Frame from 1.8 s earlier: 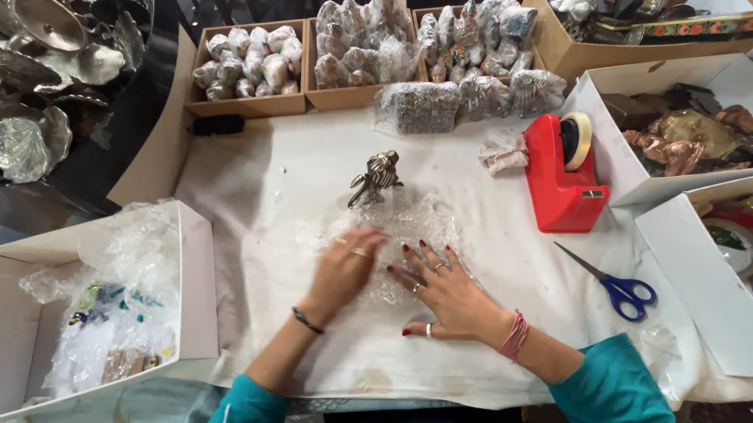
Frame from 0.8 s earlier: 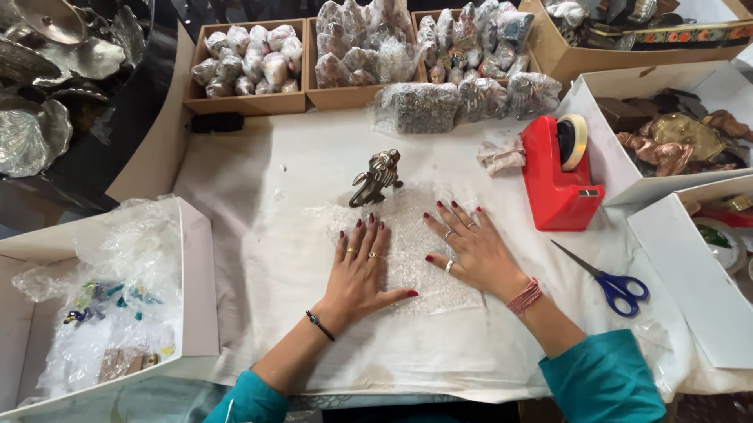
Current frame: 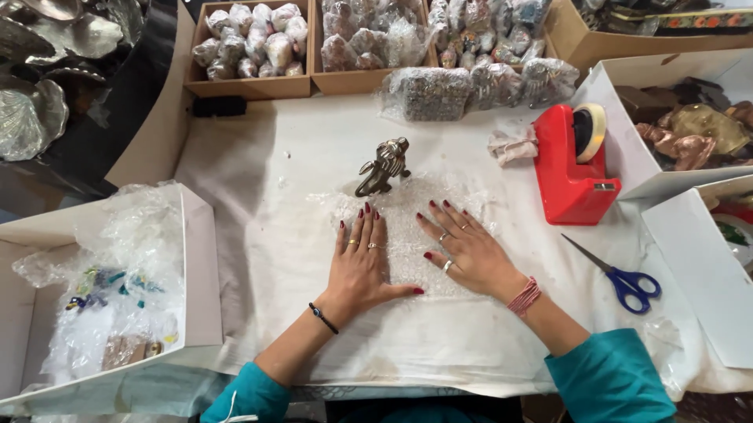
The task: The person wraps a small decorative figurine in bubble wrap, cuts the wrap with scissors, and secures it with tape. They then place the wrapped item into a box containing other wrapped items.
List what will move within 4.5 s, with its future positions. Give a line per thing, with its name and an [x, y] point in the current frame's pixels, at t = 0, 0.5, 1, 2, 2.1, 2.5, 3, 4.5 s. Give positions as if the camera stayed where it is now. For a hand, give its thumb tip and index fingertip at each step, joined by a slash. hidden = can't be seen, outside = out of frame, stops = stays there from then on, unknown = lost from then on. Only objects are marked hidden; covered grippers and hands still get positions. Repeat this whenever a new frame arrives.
clear bubble wrap sheet: [406, 241] [406, 241] [406, 241] [406, 241] [406, 241] [406, 241] [406, 241] [411, 226]
blue-handled scissors: [618, 277] [618, 277] [618, 277] [618, 277] [618, 277] [629, 291] [573, 275] [566, 261]
left hand: [418, 291]/[374, 215] [421, 284]/[410, 240] [417, 274]/[388, 225] [402, 270]/[363, 213] [403, 269]/[363, 213] [401, 267]/[359, 214] [401, 261]/[356, 213] [351, 220]/[331, 200]
right hand: [427, 256]/[418, 217] [426, 258]/[419, 217] [432, 255]/[422, 218] [575, 249]/[592, 232] [625, 290]/[639, 283] [630, 314]/[651, 310] [425, 209]/[420, 157] [576, 255]/[587, 244]

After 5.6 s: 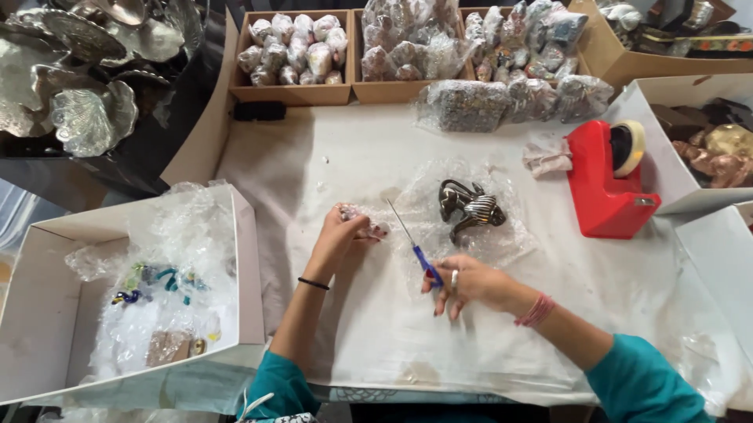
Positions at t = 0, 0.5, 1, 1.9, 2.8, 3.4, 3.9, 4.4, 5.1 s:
blue-handled scissors: [420, 255] [416, 268] [400, 245] [415, 274] [524, 203] [537, 202] [598, 184] [581, 177] [540, 168]
left hand: [365, 216]/[361, 213] [369, 212]/[365, 213] [373, 219]/[365, 219] [364, 214]/[358, 212] [293, 212]/[301, 195] [111, 231]/[75, 230] [490, 265]/[473, 227] [492, 168]/[483, 148] [485, 145]/[481, 149]
right hand: [436, 272]/[430, 284] [437, 272]/[423, 308] [421, 247]/[409, 280] [438, 275]/[430, 315] [504, 216]/[513, 213] [515, 210]/[517, 205] [566, 193]/[549, 203] [546, 199]/[541, 197] [518, 193]/[522, 190]

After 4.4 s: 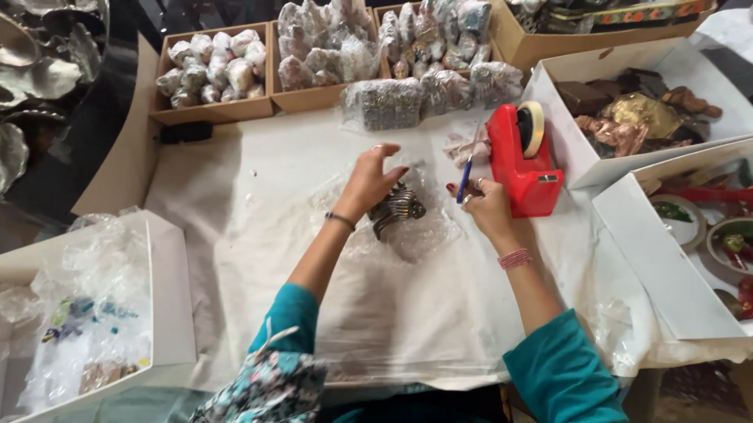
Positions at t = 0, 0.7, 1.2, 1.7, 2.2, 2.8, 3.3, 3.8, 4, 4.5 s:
blue-handled scissors: [467, 168] [439, 170] [445, 176] [452, 181] [442, 182] [439, 174] [434, 175] [431, 173] [427, 176] [425, 171]
left hand: [400, 167]/[391, 148] [399, 144]/[398, 148] [405, 152]/[404, 150] [397, 144]/[399, 149] [402, 144]/[404, 147] [402, 145]/[405, 147] [399, 145]/[402, 147] stops
right hand: [457, 190]/[454, 188] [434, 188]/[438, 184] [443, 194]/[448, 191] [459, 199]/[467, 196] [453, 201]/[464, 198] [453, 190]/[462, 189] [446, 192]/[454, 183] [442, 188]/[453, 187] [438, 190]/[448, 191] [432, 193]/[451, 186]

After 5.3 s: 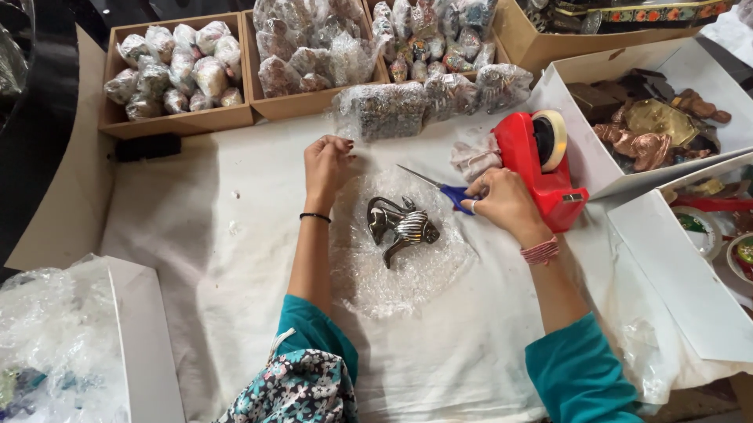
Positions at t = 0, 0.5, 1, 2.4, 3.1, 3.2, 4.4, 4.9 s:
clear bubble wrap sheet: [401, 243] [401, 243] [406, 239] [402, 247] [401, 250] [400, 242] [387, 279] [387, 279]
blue-handled scissors: [448, 192] [463, 162] [444, 174] [426, 191] [418, 191] [417, 192] [621, 180] [630, 228]
left hand: [336, 147]/[345, 147] [384, 161]/[377, 163] [383, 164]/[374, 162] [386, 170]/[385, 160] [390, 171]/[391, 159] [393, 172]/[393, 159] [257, 243]/[277, 247] outside
right hand: [464, 208]/[469, 197] [475, 180]/[486, 167] [458, 191]/[456, 182] [445, 211]/[454, 195] [434, 214]/[450, 191] [434, 216]/[449, 192] [630, 228]/[666, 213] unknown

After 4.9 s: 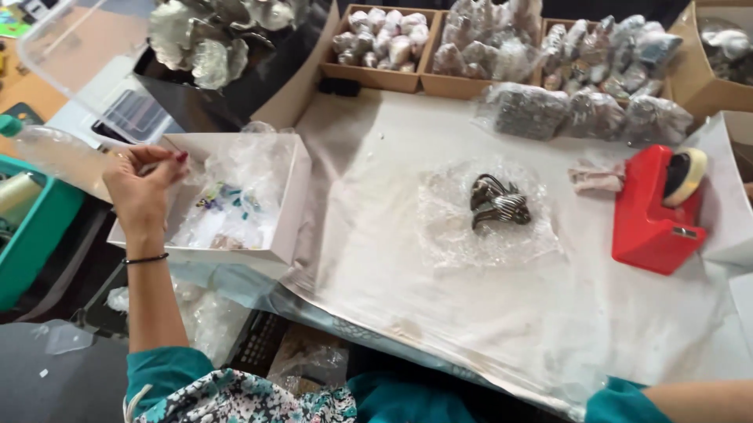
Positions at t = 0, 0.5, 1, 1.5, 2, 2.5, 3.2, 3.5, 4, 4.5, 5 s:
metal lion figurine: [499, 204] [499, 204] [499, 204] [499, 204] [487, 202] [475, 201] [492, 202] [497, 206] [493, 208] stops
clear bubble wrap sheet: [489, 216] [489, 216] [489, 216] [476, 217] [467, 214] [475, 213] [475, 213] [483, 218] [482, 214] [487, 218] [478, 216]
blue-handled scissors: outside outside [696, 359] [707, 345] stops
left hand: [183, 160]/[173, 159] [192, 158]/[196, 158] [481, 243]/[479, 197] [477, 253]/[461, 177] [465, 237]/[454, 172] [463, 234]/[454, 168] [422, 206]/[403, 198] [447, 228]/[411, 214] [462, 223]/[485, 218] [477, 195]/[494, 192] [455, 227]/[472, 216]

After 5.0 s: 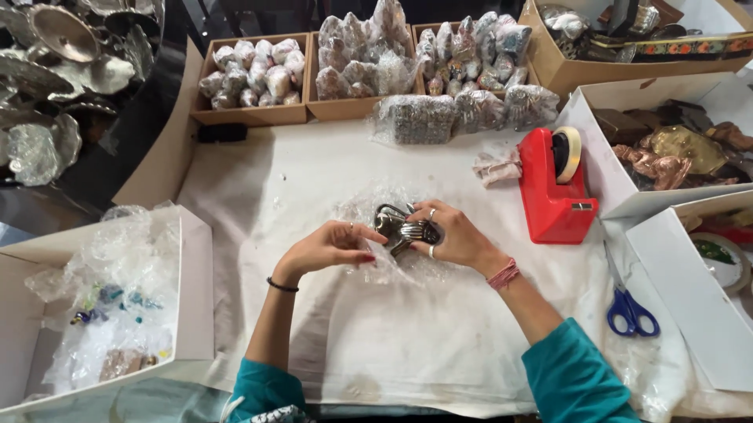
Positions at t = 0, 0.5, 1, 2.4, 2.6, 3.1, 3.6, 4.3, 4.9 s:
metal lion figurine: [405, 228] [404, 231] [395, 226] [392, 228] [394, 232] [383, 234] [388, 232] stops
clear bubble wrap sheet: [394, 237] [393, 246] [393, 246] [406, 241] [402, 251] [377, 246] stops
left hand: [371, 259]/[385, 242] [356, 251]/[336, 259] [368, 290]/[353, 202] [410, 273]/[391, 237] [404, 256]/[384, 211] [381, 256]/[379, 209] [381, 256]/[398, 228] [387, 246]/[395, 221] [386, 247]/[396, 222]
right hand: [416, 246]/[410, 219] [410, 250]/[405, 217] [409, 243]/[397, 210] [439, 235]/[457, 231] [433, 225]/[439, 223] [411, 241]/[398, 219] [402, 278]/[388, 255] [414, 262]/[408, 258] [412, 274]/[397, 265]

